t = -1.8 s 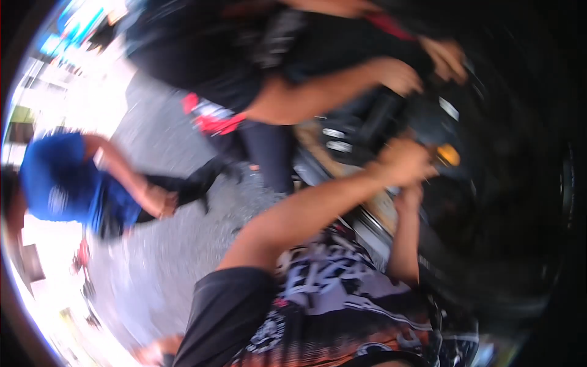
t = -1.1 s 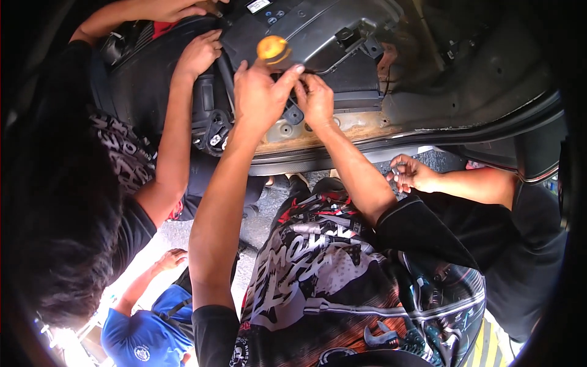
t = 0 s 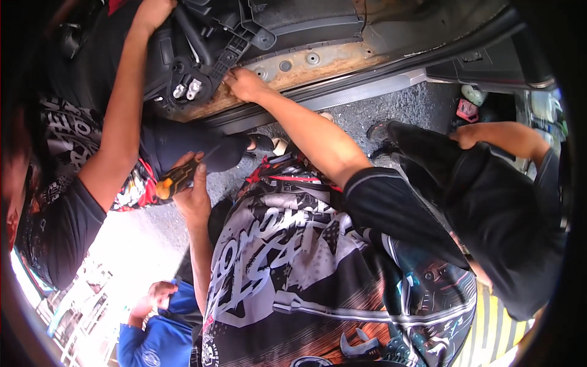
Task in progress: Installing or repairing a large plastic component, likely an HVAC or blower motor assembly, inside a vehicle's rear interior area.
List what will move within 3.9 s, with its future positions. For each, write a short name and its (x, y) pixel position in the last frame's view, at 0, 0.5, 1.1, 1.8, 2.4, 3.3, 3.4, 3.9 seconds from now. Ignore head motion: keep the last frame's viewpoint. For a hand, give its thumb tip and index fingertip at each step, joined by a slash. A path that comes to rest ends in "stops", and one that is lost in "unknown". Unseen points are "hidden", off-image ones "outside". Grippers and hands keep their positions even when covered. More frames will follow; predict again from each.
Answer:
yellow and black screwdriver: (183, 174) (252, 96) outside outside (147, 1) (149, 16) (157, 7) outside
small metal screw: hidden hidden hidden hidden hidden (209, 127) (227, 143) (198, 99)
left hand: (202, 167)/(190, 157) (259, 122)/(253, 107) (228, 52)/(221, 46) (231, 51)/(225, 47) (232, 52)/(225, 49) (214, 126)/(206, 128) (228, 137)/(222, 138) (205, 102)/(200, 105)
right hand: (225, 82)/(227, 77) (224, 124)/(225, 75) unknown

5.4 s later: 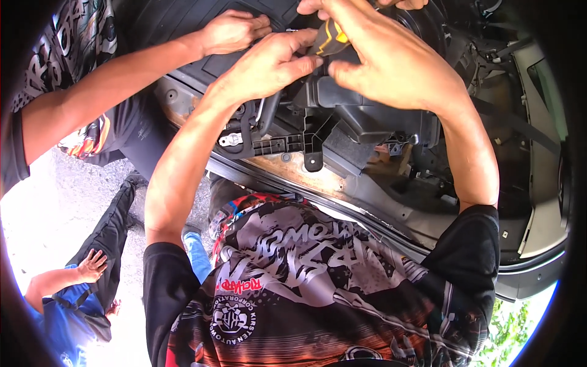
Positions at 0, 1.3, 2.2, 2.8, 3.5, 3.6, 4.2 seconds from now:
yellow and black screwdriver: (328, 39) (323, 40) (354, 52) (369, 27) (366, 30) (365, 31) (357, 30)
left hand: (325, 68)/(323, 50) (322, 73)/(317, 57) (296, 79)/(299, 71) (289, 75)/(291, 72) (243, 86)/(236, 76) (222, 87)/(215, 80) (190, 134)/(190, 129)
right hand: (330, 45)/(327, 21) (319, 63)/(318, 16) (349, 68)/(343, 34) (374, 27)/(380, 11) (371, 33)/(371, 15) (371, 33)/(373, 15) (366, 30)/(370, 15)

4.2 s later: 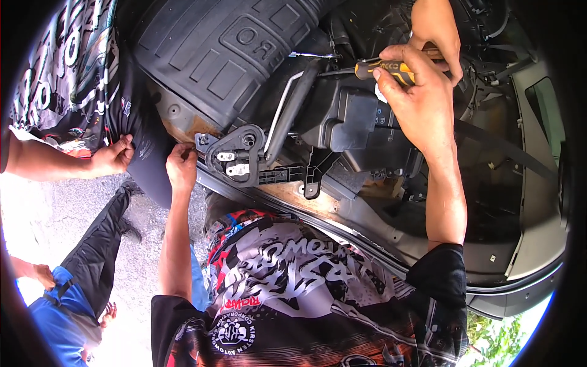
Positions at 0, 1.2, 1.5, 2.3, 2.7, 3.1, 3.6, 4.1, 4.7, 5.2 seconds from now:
yellow and black screwdriver: (371, 70) (375, 68) (375, 69) (358, 60) hidden hidden hidden hidden (366, 57) (382, 57)
left hand: (191, 151)/(191, 146) (202, 133)/(198, 126) (201, 134)/(198, 124) (347, 70)/(347, 52) (339, 68)/(341, 48) (346, 64)/(345, 46) (360, 64)/(353, 49) (353, 69)/(348, 44) (363, 70)/(356, 49) (366, 73)/(364, 48)
right hand: (380, 71)/(386, 55) (384, 72)/(390, 54) (382, 72)/(387, 55) (363, 67)/(356, 48) (345, 52)/(349, 39) (346, 54)/(348, 40) (360, 39)/(368, 39) (362, 45)/(369, 36) (365, 66)/(367, 55) (378, 64)/(375, 39)

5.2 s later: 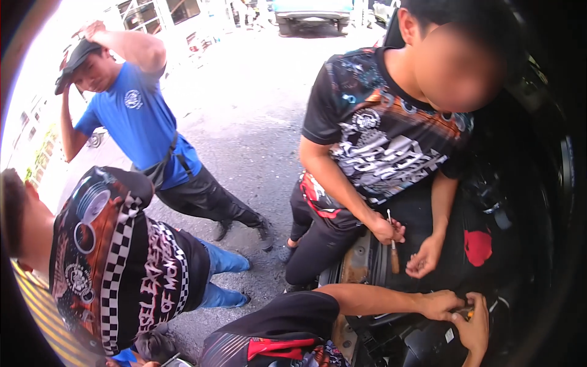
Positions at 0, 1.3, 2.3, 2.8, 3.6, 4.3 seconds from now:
yellow and black screwdriver: (464, 313) (456, 305) (448, 313) (449, 312) (449, 310) (450, 316)
left hand: (450, 321)/(461, 308) (419, 313)/(429, 310) (427, 313)/(429, 310) (427, 315)/(429, 313) (418, 311)/(424, 309) (422, 311)/(430, 311)
right hand: (459, 316)/(469, 301) (458, 307)/(463, 296) (449, 315)/(457, 308) (451, 316)/(461, 307) (441, 326)/(454, 314) (445, 328)/(458, 312)

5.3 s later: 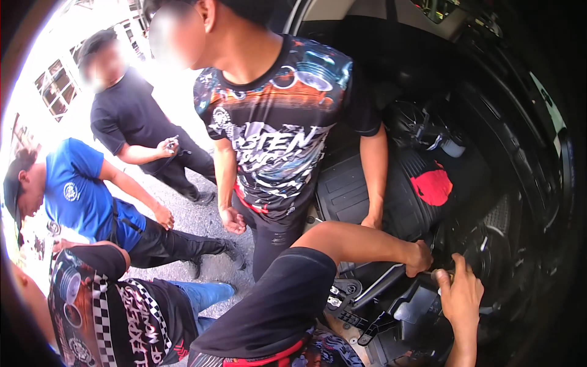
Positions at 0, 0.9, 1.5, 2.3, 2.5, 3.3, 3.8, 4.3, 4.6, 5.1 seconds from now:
yellow and black screwdriver: (440, 274) (447, 278) (448, 276) (456, 276) (470, 279) outside outside hidden hidden hidden
left hand: (408, 272)/(417, 266) (402, 261)/(404, 257) (407, 260)/(408, 253) (405, 258)/(406, 252) (404, 267)/(414, 258) (401, 242)/(410, 241) (396, 240)/(402, 241) (394, 246)/(402, 245) (395, 250)/(405, 249) (396, 267)/(404, 259)
right hand: (442, 279)/(454, 258) (452, 287)/(450, 272) (448, 283)/(454, 265) (453, 278)/(458, 268) (470, 282)/(477, 272) outside (389, 362)/(391, 362) (394, 343)/(406, 350) (393, 341)/(407, 345) (374, 346)/(388, 349)

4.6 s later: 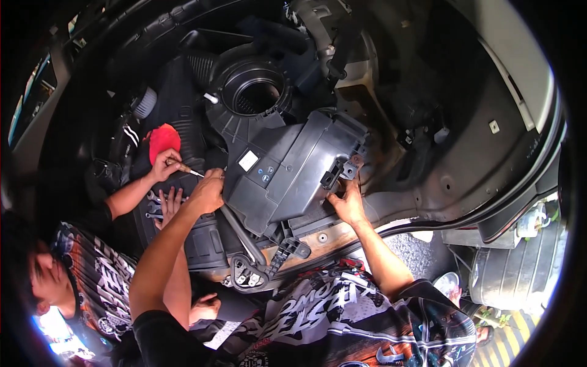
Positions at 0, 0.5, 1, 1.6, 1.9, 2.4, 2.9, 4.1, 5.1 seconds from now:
black plastic HVAC blower housing: (280, 161) (285, 169) (288, 188) (283, 164) (286, 165) (278, 156) (286, 144) (344, 153) (344, 153)
left hand: (220, 196)/(222, 183) (231, 203)/(229, 189) (224, 218)/(222, 198) (210, 191)/(211, 172) (214, 182)/(218, 167) (215, 175)/(220, 163) (223, 171)/(227, 157) (273, 255)/(277, 249) (332, 287)/(333, 288)
right hand: (329, 196)/(342, 174) (333, 215)/(343, 197) (334, 241)/(342, 227) (315, 193)/(331, 173) (323, 221)/(339, 203) (308, 205)/(302, 203) (314, 182)/(306, 182) (360, 288)/(358, 288) (389, 307)/(385, 307)

